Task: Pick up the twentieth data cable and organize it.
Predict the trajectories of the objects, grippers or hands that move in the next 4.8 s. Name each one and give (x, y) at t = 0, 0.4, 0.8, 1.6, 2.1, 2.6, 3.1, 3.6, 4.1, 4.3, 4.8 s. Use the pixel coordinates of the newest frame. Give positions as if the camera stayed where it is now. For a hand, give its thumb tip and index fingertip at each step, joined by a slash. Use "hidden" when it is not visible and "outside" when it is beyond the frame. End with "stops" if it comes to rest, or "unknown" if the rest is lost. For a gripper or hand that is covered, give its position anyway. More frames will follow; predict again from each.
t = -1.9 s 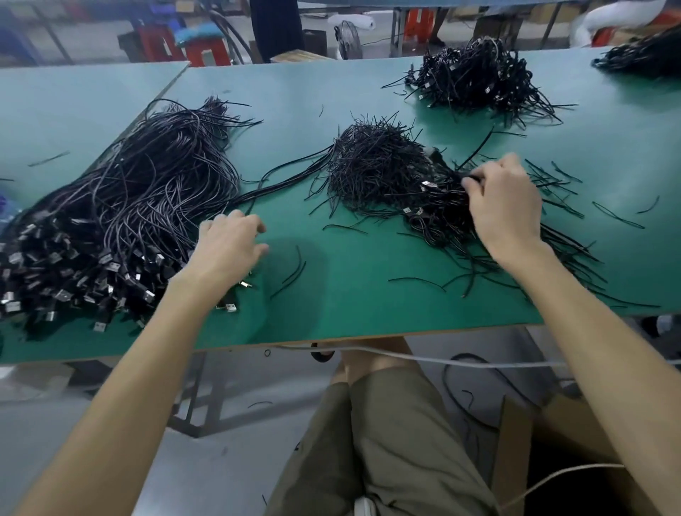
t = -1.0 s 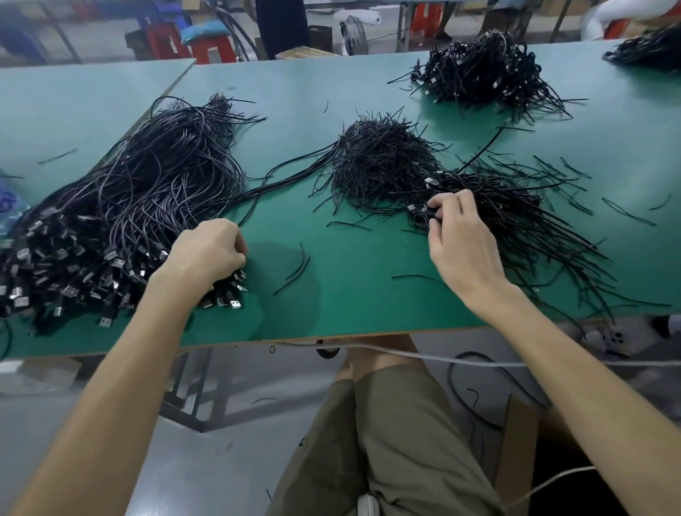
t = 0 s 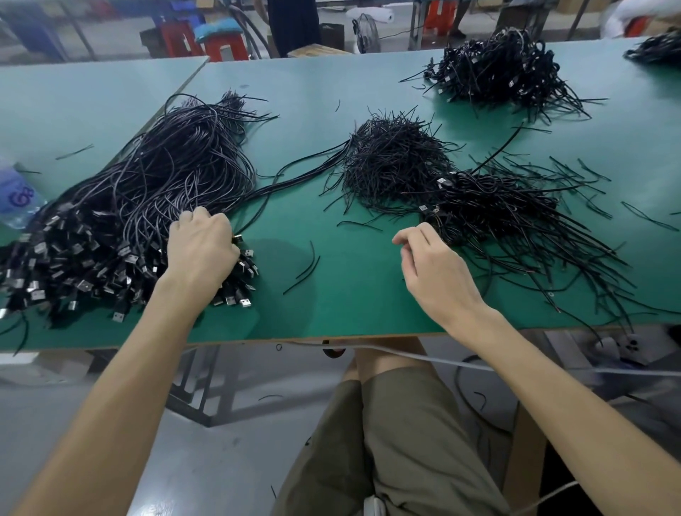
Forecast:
black USB data cable: hidden (275, 214) (339, 260) (343, 225) (346, 249) (362, 232) (358, 243) (351, 237) (328, 217) (361, 249) (339, 238)
left hand: (221, 241)/(222, 238) (283, 230)/(294, 225) (321, 261)/(332, 250) (364, 209)/(393, 247) (322, 170)/(329, 207) (349, 239)/(364, 231) (351, 238)/(356, 269) (349, 228)/(376, 227) (304, 196)/(314, 203) (348, 255)/(350, 283) (331, 226)/(361, 227)
right hand: (406, 246)/(400, 241) (378, 256)/(370, 242) (321, 253)/(303, 223) (340, 263)/(341, 289) (361, 265)/(366, 289) (385, 222)/(391, 263) (378, 263)/(408, 280) (368, 230)/(377, 266) (360, 264)/(379, 289) (386, 231)/(413, 255) (355, 223)/(369, 260)

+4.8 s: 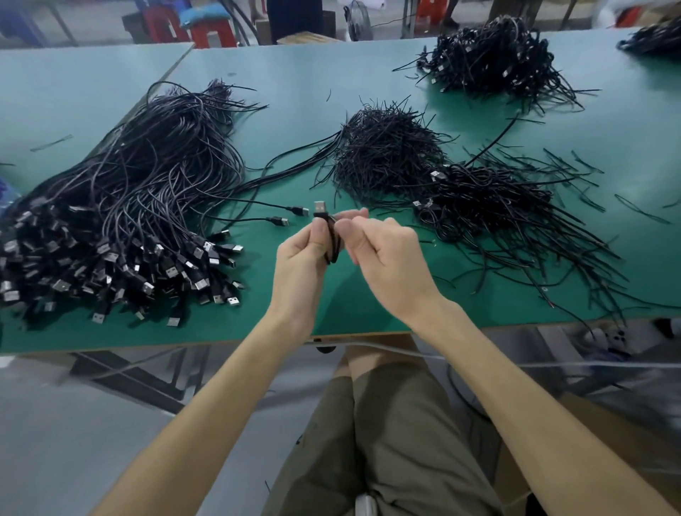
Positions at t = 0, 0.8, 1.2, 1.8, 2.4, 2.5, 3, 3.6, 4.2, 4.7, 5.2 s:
black USB data cable: (331, 234) (337, 224) (334, 231) (350, 246) (350, 228) (339, 205) (333, 201) (344, 203) (339, 202) (351, 205) (359, 214)
short black twist tie: hidden hidden hidden hidden hidden hidden hidden (363, 214) (345, 217) (355, 210) (366, 217)
left hand: (322, 221)/(353, 222) (310, 210)/(320, 222) (325, 229)/(340, 237) (346, 248)/(345, 246) (337, 231)/(333, 247) (331, 207)/(335, 235) (326, 204)/(339, 230) (337, 203)/(348, 231) (331, 199)/(342, 228) (336, 211)/(340, 230) (341, 219)/(349, 235)
right hand: (347, 218)/(362, 256) (317, 254)/(336, 211) (344, 259)/(347, 220) (363, 263)/(359, 241) (364, 240)/(356, 216) (364, 232)/(368, 203) (374, 213)/(379, 214) (381, 200)/(378, 210) (353, 211)/(355, 221) (349, 216)/(353, 198) (340, 216)/(334, 208)

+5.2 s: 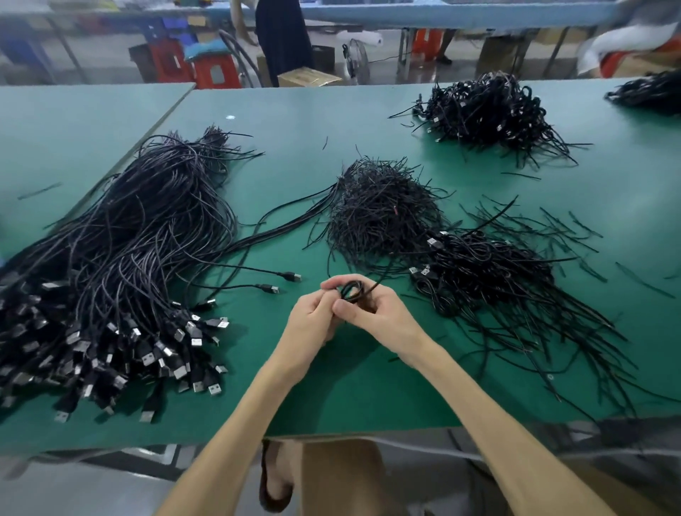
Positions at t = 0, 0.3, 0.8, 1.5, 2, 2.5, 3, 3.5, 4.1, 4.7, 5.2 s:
black USB data cable: (350, 291) (344, 288) (345, 284) (339, 291) (358, 292) (368, 295) (377, 282) (359, 279) (371, 292) (383, 278) (388, 269)
short black twist tie: (356, 298) (347, 296) (345, 294) (345, 289) (360, 289) (366, 294) hidden hidden (368, 293) hidden hidden
left hand: (331, 293)/(338, 312) (329, 289)/(353, 306) (329, 290)/(326, 309) (322, 278)/(340, 287) (348, 295)/(345, 281) (363, 300)/(363, 281) (359, 272)/(377, 272) (372, 270)/(347, 271) (360, 298)/(352, 288) (375, 259)/(374, 305) (383, 262)/(404, 278)
right hand: (329, 299)/(324, 285) (326, 304)/(326, 282) (336, 297)/(353, 301) (353, 288)/(355, 298) (366, 290)/(360, 295) (363, 294)/(361, 293) (368, 297)/(361, 293) (360, 287)/(355, 295) (364, 299)/(363, 300) (373, 293)/(373, 299) (382, 279)/(370, 286)

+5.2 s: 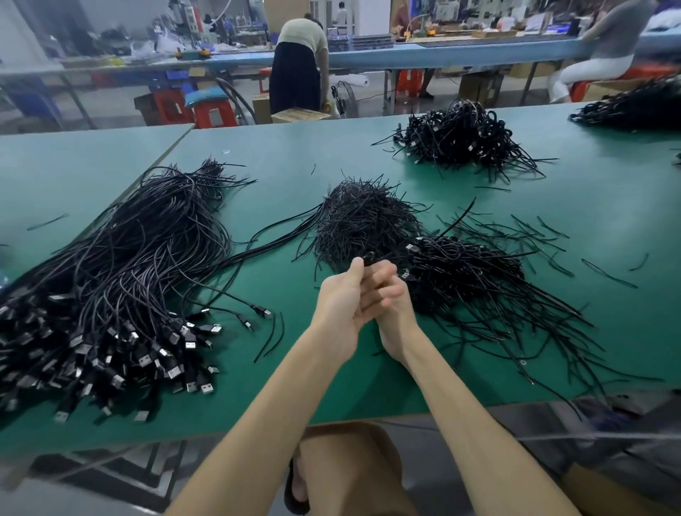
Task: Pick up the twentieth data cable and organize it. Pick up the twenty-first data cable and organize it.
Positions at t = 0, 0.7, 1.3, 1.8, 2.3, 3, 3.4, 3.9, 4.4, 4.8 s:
black USB data cable: hidden (261, 311) (299, 281) (324, 276) (322, 302) (349, 340) (300, 308) (329, 314) (335, 304) (343, 306)
left hand: (364, 259)/(385, 272) (248, 300)/(265, 298) (292, 277)/(312, 289) (284, 222)/(332, 233) (306, 262)/(338, 260) (362, 350)/(352, 366) (272, 253)/(301, 253) (325, 288)/(358, 285) (354, 302)/(356, 337) (364, 307)/(374, 314)
right hand: (367, 278)/(355, 283) (435, 239)/(424, 230) (300, 318)/(299, 279) (331, 290)/(322, 303) (361, 322)/(368, 343) (357, 316)/(377, 349) (324, 334)/(344, 369) (340, 304)/(358, 347) (359, 285)/(362, 327) (368, 291)/(346, 314)

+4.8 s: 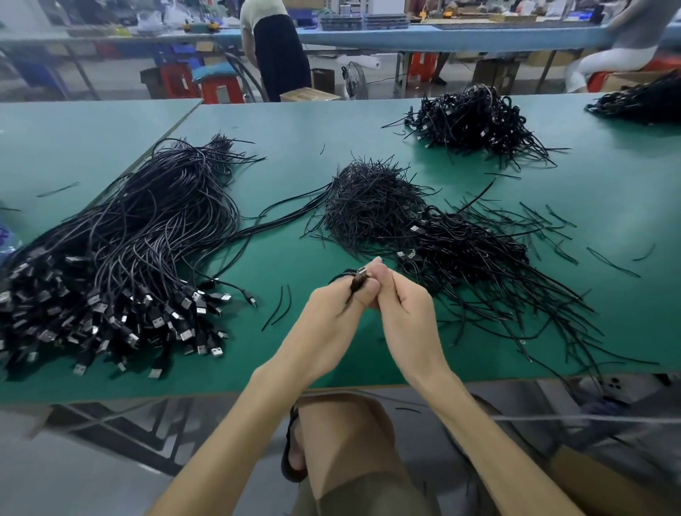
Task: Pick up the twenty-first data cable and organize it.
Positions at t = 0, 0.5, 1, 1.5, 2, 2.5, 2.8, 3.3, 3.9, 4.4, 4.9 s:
black USB data cable: (353, 281) (323, 280) (329, 286) (347, 279) (336, 291) (346, 306) (329, 264) (327, 250) stops
short black twist tie: hidden hidden hidden hidden hidden hidden hidden hidden hidden (353, 244) (337, 261)
left hand: (374, 281)/(382, 290) (318, 254)/(335, 259) (325, 259)/(333, 276) (345, 271)/(351, 298) (338, 294)/(319, 280) (345, 297)/(330, 324) (319, 267)/(318, 294) (320, 257)/(329, 279) (318, 256)/(329, 279) (319, 257)/(337, 277) (316, 252)/(332, 276)
right hand: (378, 267)/(355, 289) (351, 290)/(350, 321) (323, 306)/(334, 268) (345, 300)/(338, 269) (348, 312)/(344, 290) (362, 311)/(349, 310) (359, 285)/(368, 246) (363, 250)/(369, 249) (370, 241)/(370, 247) (362, 238)/(363, 246) (348, 257)/(348, 264)

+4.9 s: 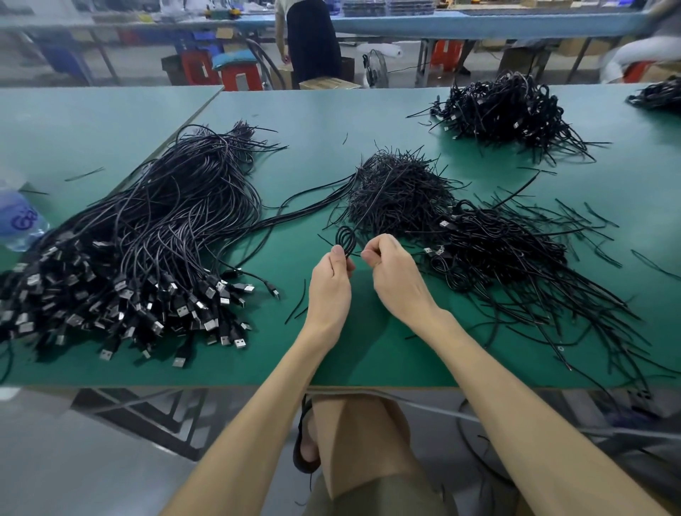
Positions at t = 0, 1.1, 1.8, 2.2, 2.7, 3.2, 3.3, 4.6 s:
black USB data cable: (346, 241) (362, 262) (367, 270) (374, 271) (359, 290) (376, 267) (374, 263) (362, 270)
short black twist tie: (356, 255) (360, 271) (372, 269) (377, 267) (361, 282) (372, 271) (371, 267) (367, 272)
left hand: (336, 245)/(351, 271) (350, 256)/(347, 289) (348, 266)/(360, 276) (364, 277)/(364, 266) (358, 280)/(358, 265) (359, 267)/(353, 268) (369, 263)/(356, 262) (342, 281)/(362, 259)
right hand: (368, 251)/(367, 259) (365, 278)/(367, 283) (380, 275)/(383, 277) (384, 268)/(385, 271) (365, 279)/(371, 284) (363, 281)/(364, 283) (365, 276)/(369, 282) (371, 273)/(373, 280)

